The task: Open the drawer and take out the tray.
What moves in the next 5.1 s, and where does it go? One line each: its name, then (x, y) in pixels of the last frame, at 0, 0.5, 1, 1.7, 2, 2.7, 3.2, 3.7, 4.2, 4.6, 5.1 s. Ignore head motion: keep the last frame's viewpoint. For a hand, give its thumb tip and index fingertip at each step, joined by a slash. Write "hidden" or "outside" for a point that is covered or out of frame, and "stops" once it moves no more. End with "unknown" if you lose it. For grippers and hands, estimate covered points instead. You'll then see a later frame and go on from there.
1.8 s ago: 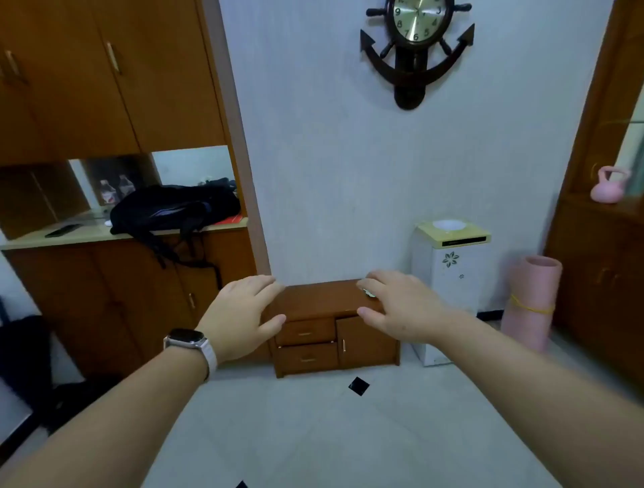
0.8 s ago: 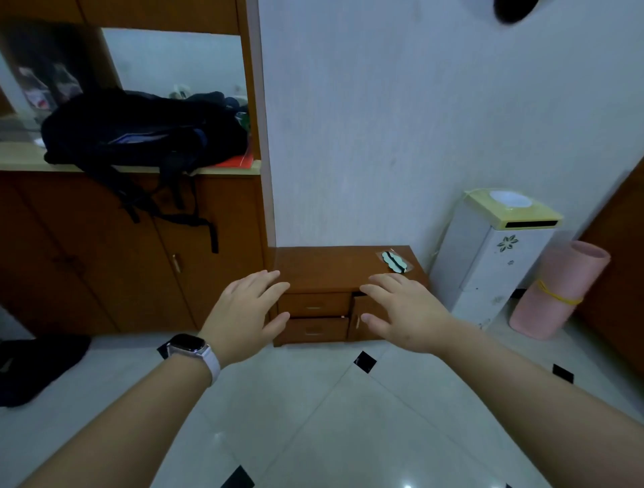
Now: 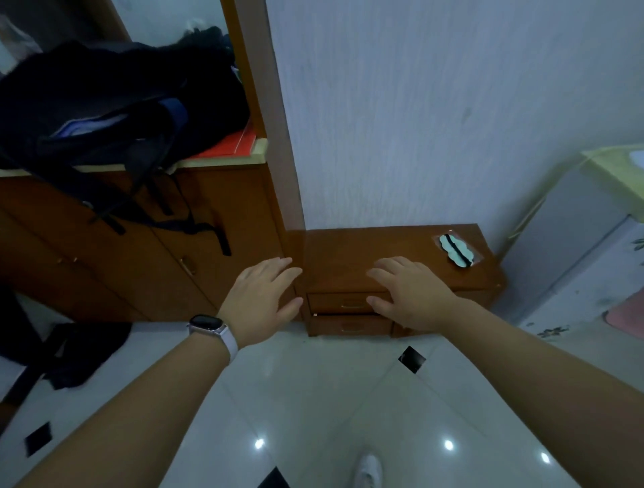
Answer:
lower wooden drawer with brass handle: (350, 325) (350, 325) (350, 325) (350, 325) (348, 324) (349, 336) (346, 350) stops
left hand: (298, 299)/(296, 270) (312, 279)/(312, 265) (321, 309)/(323, 300) (331, 327)/(331, 315) (331, 326)/(331, 316) (335, 343)/(337, 335) (336, 357)/(335, 355) (337, 365)/(334, 362) (341, 356)/(343, 348) stops
right hand: (368, 296)/(366, 269) (364, 281)/(369, 266) (348, 315)/(353, 306) (352, 328)/(358, 320) (355, 328)/(359, 316) (357, 343)/(361, 336) (353, 356)/(358, 352) (353, 364)/(361, 365) (362, 352)/(370, 349) (362, 350)/(368, 346) (372, 346)/(381, 340)

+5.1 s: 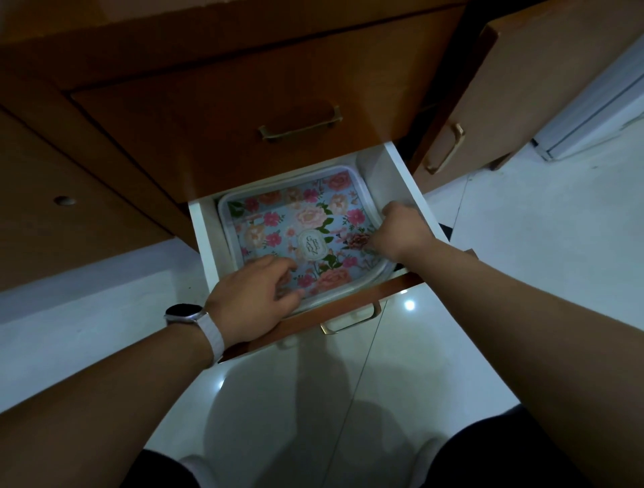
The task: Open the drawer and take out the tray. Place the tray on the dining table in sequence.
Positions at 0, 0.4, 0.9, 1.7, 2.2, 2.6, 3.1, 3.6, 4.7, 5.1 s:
blue tray with pink roses: (306, 238) (304, 238) (311, 235) (328, 230) (328, 234) (328, 241) (337, 258) hidden hidden hidden
stack of green-leaf floral trays: hidden (365, 271) (333, 273) (352, 279) hidden hidden hidden hidden hidden hidden
left hand: (305, 287)/(298, 261) (306, 288)/(297, 259) (300, 267)/(278, 248) (305, 255)/(286, 257) (289, 250)/(245, 209) (278, 259)/(238, 201) (275, 289)/(243, 229) unknown
right hand: (375, 236)/(388, 215) (369, 219)/(381, 218) (379, 219)/(384, 203) (402, 215)/(407, 186) (397, 218)/(406, 194) (406, 227)/(406, 190) (425, 250)/(421, 200) unknown

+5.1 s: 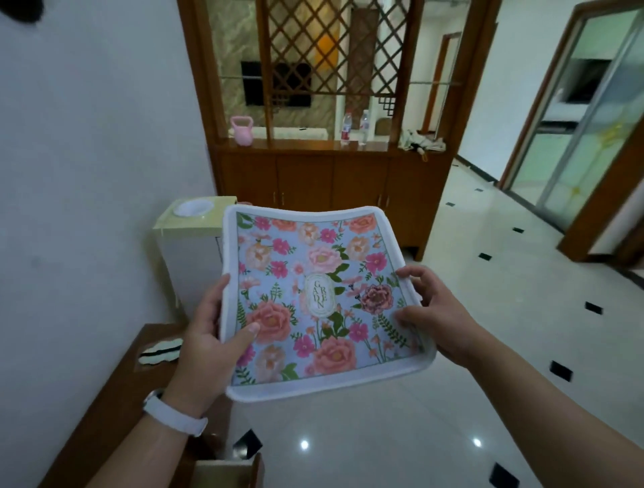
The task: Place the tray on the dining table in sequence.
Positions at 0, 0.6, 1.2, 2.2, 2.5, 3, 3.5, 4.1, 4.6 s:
blue tray with pink roses: (319, 298) outside outside hidden hidden hidden hidden outside outside
left hand: (253, 330)/(231, 278) (576, 422)/(544, 347) outside outside unknown
right hand: (393, 317)/(395, 280) outside unknown

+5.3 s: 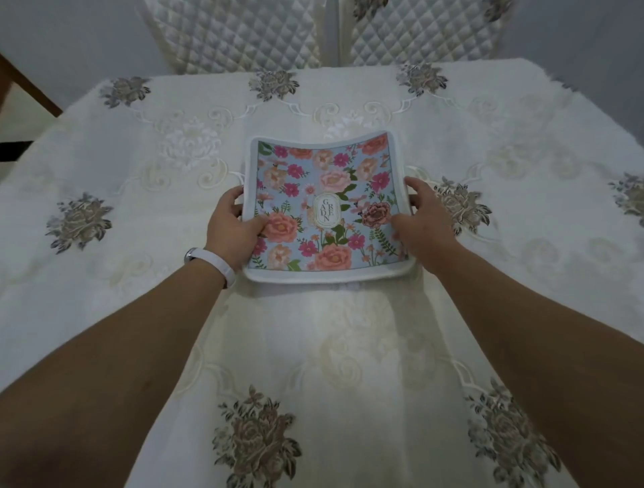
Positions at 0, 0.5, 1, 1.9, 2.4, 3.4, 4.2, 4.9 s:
blue tray with pink roses: (326, 210) (326, 209) (326, 208) (326, 211) (328, 226) outside hidden outside
left hand: (270, 212)/(251, 189) (270, 216)/(253, 201) (265, 206)/(248, 185) (264, 209)/(244, 183) (236, 229)/(213, 198) (479, 443)/(469, 391) unknown
right hand: (394, 217)/(401, 179) (389, 219)/(394, 210) (384, 212)/(398, 198) (385, 207)/(399, 176) (413, 222)/(426, 194) outside unknown

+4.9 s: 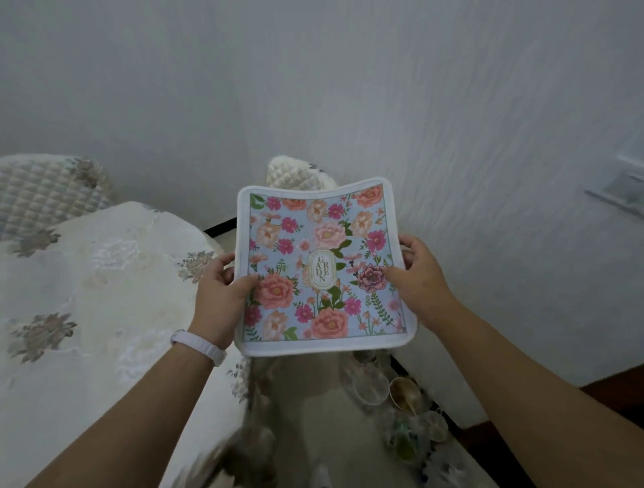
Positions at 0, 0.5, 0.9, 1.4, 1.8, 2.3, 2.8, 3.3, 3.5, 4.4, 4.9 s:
blue tray with pink roses: (321, 269) (280, 212) (236, 203) (196, 203) (143, 253) (153, 262) (172, 270) (177, 273) stops
left hand: (257, 273)/(243, 255) (224, 225)/(209, 211) (186, 227)/(168, 217) (155, 237)/(131, 232) (112, 308)/(86, 307) (143, 309)/(119, 316) (185, 304)/(166, 311) (193, 305)/(177, 312) (194, 313)/(173, 331) (150, 287)/(101, 302) (144, 302)/(99, 330)
right hand: (380, 265)/(389, 241) (328, 203)/(336, 185) (276, 188)/(277, 170) (227, 181)/(218, 167) (168, 221)/(151, 210) (164, 225)/(146, 219) (164, 240)/(146, 238) (170, 244)/(155, 243) (172, 245)/(157, 242) (127, 301)/(99, 301) (151, 267)/(133, 259)

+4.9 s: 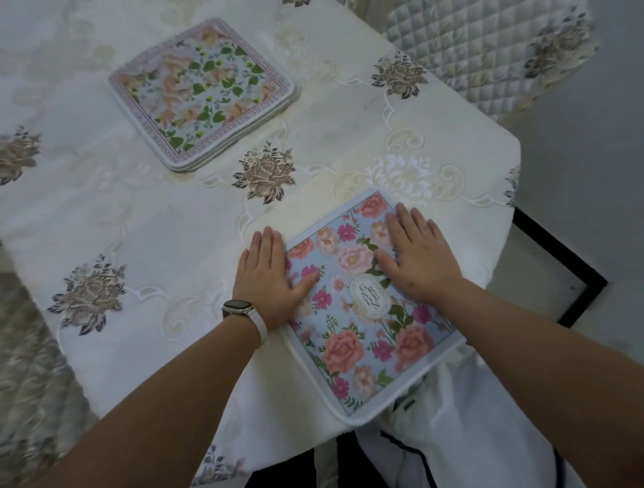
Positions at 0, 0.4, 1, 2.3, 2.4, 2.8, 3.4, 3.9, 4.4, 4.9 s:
left hand: (314, 270)/(274, 230) (330, 349)/(285, 302) (401, 376)/(365, 310) (254, 347)/(256, 301) (231, 354)/(232, 305) (135, 401)/(123, 346) outside outside outside outside
right hand: (379, 249)/(392, 211) (424, 311)/(449, 274) (372, 342)/(370, 298) (336, 322)/(347, 279) (320, 323)/(331, 278) (230, 348)/(232, 290) outside outside outside outside

